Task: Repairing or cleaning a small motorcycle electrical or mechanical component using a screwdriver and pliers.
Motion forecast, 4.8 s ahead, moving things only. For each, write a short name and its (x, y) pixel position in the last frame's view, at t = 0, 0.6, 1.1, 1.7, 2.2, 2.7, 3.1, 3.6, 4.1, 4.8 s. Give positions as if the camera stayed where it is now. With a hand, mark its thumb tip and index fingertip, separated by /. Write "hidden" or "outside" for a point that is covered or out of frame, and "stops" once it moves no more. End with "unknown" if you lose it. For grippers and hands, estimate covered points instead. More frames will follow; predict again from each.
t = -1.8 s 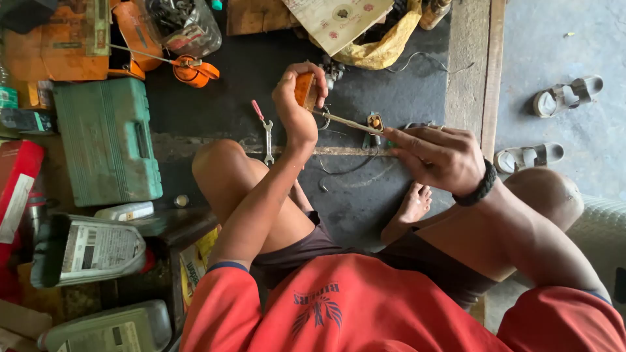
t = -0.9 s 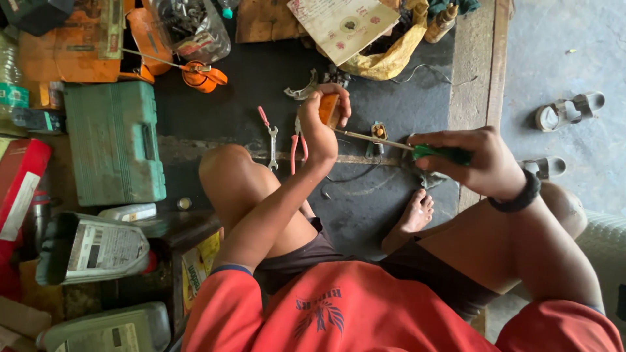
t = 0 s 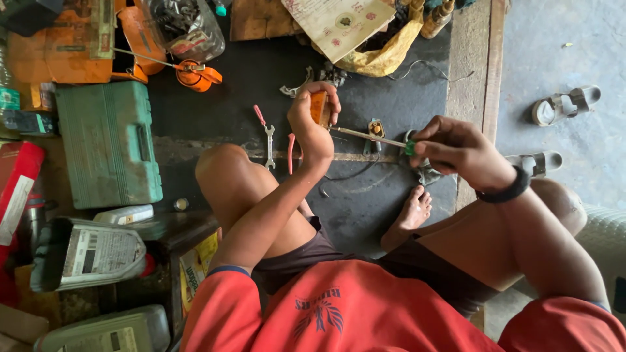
green-handled screwdriver: (404, 146) (410, 138) (406, 140) (400, 146) (400, 146) (400, 145) (401, 149) (401, 149) (407, 134) (404, 133)
right hand: (422, 149)/(419, 146) (450, 141)/(427, 131) (442, 138)/(415, 134) (416, 164)/(402, 137) (409, 159)/(401, 136) (406, 156)/(401, 139) (412, 162)/(398, 149) (410, 165)/(397, 148) (449, 134)/(440, 129) (434, 132)/(424, 126)

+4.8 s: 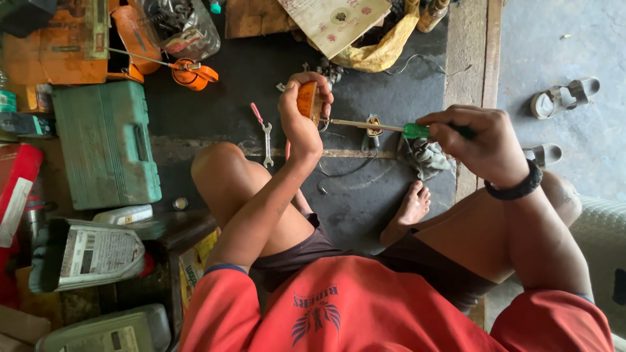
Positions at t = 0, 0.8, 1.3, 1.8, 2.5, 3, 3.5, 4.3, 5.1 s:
right hand: (432, 128)/(423, 122) (423, 142)/(427, 119) (415, 144)/(425, 131) (417, 142)/(422, 129) (419, 141)/(424, 132) (415, 142)/(427, 136) (415, 141)/(433, 127) (428, 129)/(442, 115) (420, 147)/(436, 137)

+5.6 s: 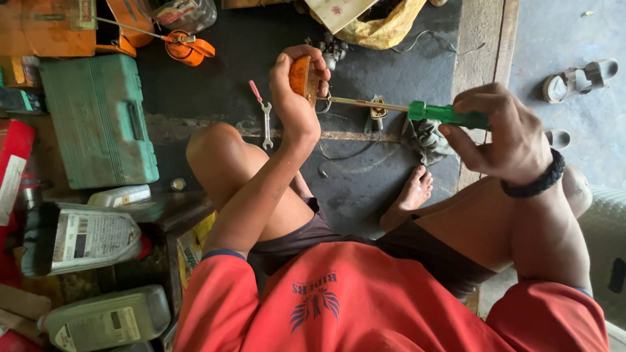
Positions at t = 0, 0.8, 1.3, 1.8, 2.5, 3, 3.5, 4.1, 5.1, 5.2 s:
orange turn signal lamp: (303, 77) (304, 78) (305, 80) (329, 112) stops
green-handled screwdriver: (408, 110) (405, 116) (407, 114) (441, 130) (445, 136) (442, 141) (441, 135) stops
left hand: (282, 57)/(313, 56) (282, 58)/(313, 56) (282, 60)/(314, 58) (307, 89)/(336, 91) (320, 92)/(335, 88) stops
right hand: (445, 121)/(469, 104) (435, 136)/(454, 115) (440, 131)/(457, 112) (475, 144)/(500, 116) (474, 146)/(507, 129) (467, 157)/(496, 135) (483, 139)/(493, 127) (493, 135)/(502, 129) (507, 122)/(497, 120) (498, 126)/(503, 124)

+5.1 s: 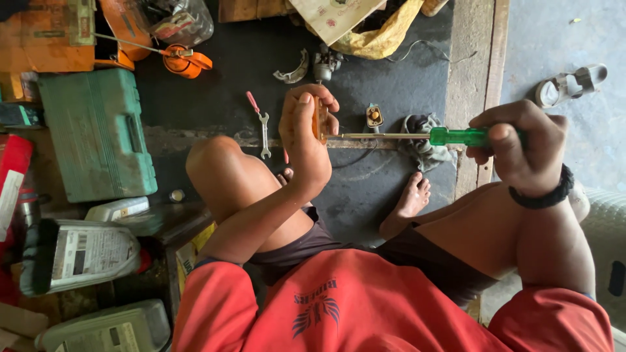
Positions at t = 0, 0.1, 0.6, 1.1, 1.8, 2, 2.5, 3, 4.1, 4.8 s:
orange turn signal lamp: (319, 119) (319, 119) (321, 118) (317, 116) (316, 114) (320, 115) (315, 112) (317, 113) (318, 112) (310, 107)
left hand: (307, 97)/(321, 94) (307, 97)/(321, 94) (309, 96)/(323, 95) (304, 93)/(319, 90) (305, 91)/(319, 90) (308, 91)/(323, 90) (304, 89)/(320, 88) (305, 89)/(321, 89) (306, 89)/(321, 88) (298, 83)/(313, 82)
right hand: (495, 125)/(485, 123) (485, 130)/(490, 128) (503, 126)/(486, 124) (490, 123)/(478, 120) (459, 146)/(485, 127) (477, 140)/(488, 119) (473, 132)/(497, 121) (478, 112)/(469, 112) (455, 137)/(467, 126) (451, 146)/(465, 127)

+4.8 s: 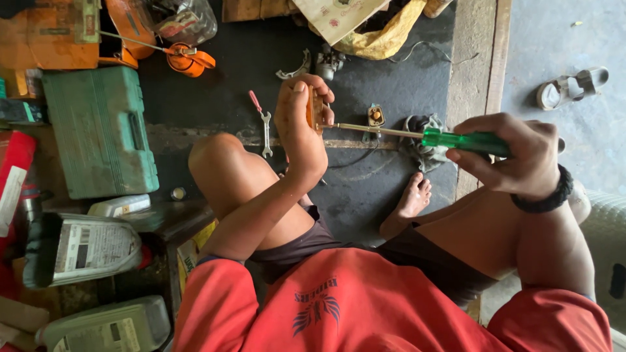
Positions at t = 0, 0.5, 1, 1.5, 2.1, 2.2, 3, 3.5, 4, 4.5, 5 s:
right hand: (453, 148)/(467, 129) (458, 147)/(474, 131) (491, 139)/(464, 134) (462, 140)/(466, 128) (455, 152)/(478, 127) (453, 152)/(473, 130) (468, 119)/(464, 125) (507, 100)/(473, 116) (453, 144)/(468, 122) (475, 136)/(479, 113) (459, 131)/(473, 113)

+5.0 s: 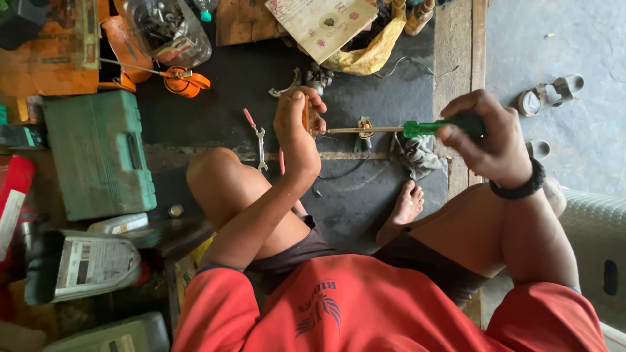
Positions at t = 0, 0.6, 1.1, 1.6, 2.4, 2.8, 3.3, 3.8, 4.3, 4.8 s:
orange turn signal lamp: (307, 114) (307, 114) (307, 110) (306, 108) (305, 107) (302, 104) stops
left hand: (298, 95)/(311, 95) (296, 92)/(309, 93) (296, 89)/(310, 90) (294, 86)/(308, 87) (293, 86)/(307, 86) (290, 83)/(305, 85) (278, 84)/(310, 85) stops
right hand: (440, 132)/(451, 114) (436, 146)/(450, 119) (436, 145)/(447, 120) (446, 124)/(451, 119) (455, 99)/(425, 127) (433, 146)/(440, 124) (435, 131)/(440, 124) (438, 114)/(442, 113) (445, 108)/(444, 114) (436, 116)/(446, 107)

